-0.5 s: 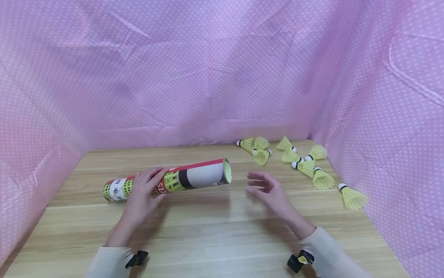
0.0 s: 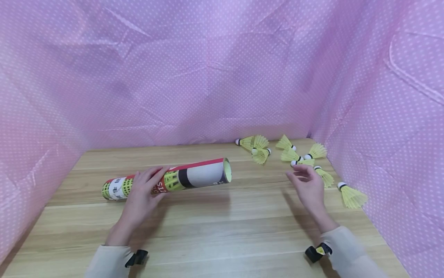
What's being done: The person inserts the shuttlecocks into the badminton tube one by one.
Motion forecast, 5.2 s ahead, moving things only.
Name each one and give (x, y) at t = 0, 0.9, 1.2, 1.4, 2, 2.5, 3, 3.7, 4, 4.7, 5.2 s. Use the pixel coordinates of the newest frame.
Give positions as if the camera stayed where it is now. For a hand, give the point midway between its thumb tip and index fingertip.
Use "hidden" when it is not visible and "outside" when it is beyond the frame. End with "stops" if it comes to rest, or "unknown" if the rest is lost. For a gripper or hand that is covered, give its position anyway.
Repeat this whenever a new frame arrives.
yellow shuttlecock: (324, 177) (324, 177) (324, 177) (322, 175) (323, 175) (323, 173) (318, 167) (303, 158) (295, 156) (269, 163) (247, 172)
right hand: (291, 171) (327, 169) (324, 172) (324, 173) (325, 174) (328, 171) (325, 167) (312, 161) (304, 159) (281, 163) (255, 170)

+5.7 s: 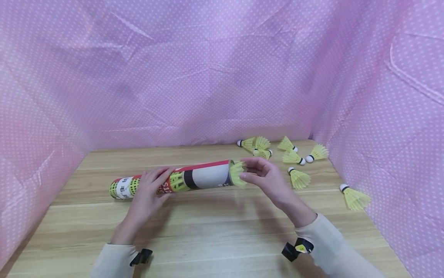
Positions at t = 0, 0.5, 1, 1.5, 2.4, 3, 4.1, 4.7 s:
right hand: (240, 170) (237, 167) (238, 169) (237, 172) (234, 173) (232, 174) (292, 169) (301, 173)

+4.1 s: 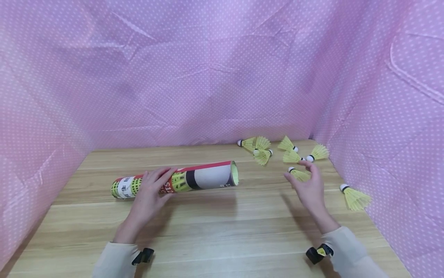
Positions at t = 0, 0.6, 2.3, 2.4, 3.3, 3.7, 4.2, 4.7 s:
yellow shuttlecock: (298, 175) (298, 175) (297, 176) (297, 176) (282, 168) (272, 168) (261, 167) (254, 168)
right hand: (292, 169) (301, 173) (302, 175) (302, 174) (291, 168) (282, 167) (272, 165) (264, 166)

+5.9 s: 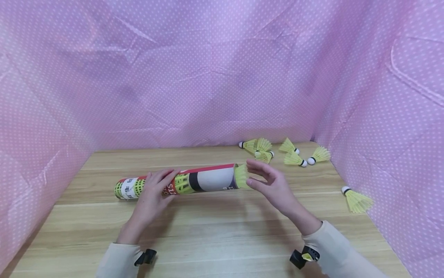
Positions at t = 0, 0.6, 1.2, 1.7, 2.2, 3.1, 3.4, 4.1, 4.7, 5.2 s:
yellow shuttlecock: (356, 200) (356, 200) (356, 200) (356, 200) (356, 200) (356, 200) (356, 200) (356, 200) (356, 200) (341, 185)
right hand: (246, 173) (244, 174) (239, 174) (236, 173) (233, 174) (239, 175) (256, 174) (317, 175) (344, 183) (338, 186)

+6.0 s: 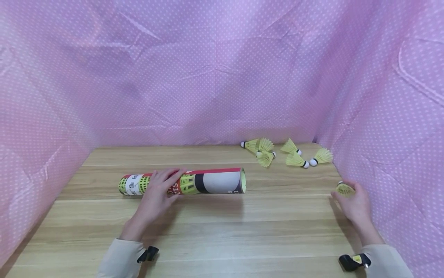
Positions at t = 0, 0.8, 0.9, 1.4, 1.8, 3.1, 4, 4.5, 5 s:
yellow shuttlecock: (345, 189) (344, 186) (344, 186) (339, 186) (330, 183) (274, 172) (258, 182) (247, 181) (246, 178)
right hand: (342, 188) (344, 184) (345, 184) (345, 185) (337, 182) (285, 170) (268, 174) (253, 174) (250, 174)

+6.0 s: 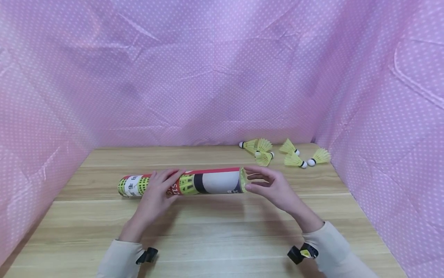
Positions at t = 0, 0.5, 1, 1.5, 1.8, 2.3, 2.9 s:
right hand: (244, 179) (241, 179) (238, 178) (239, 179) (243, 176) (256, 166) (263, 157)

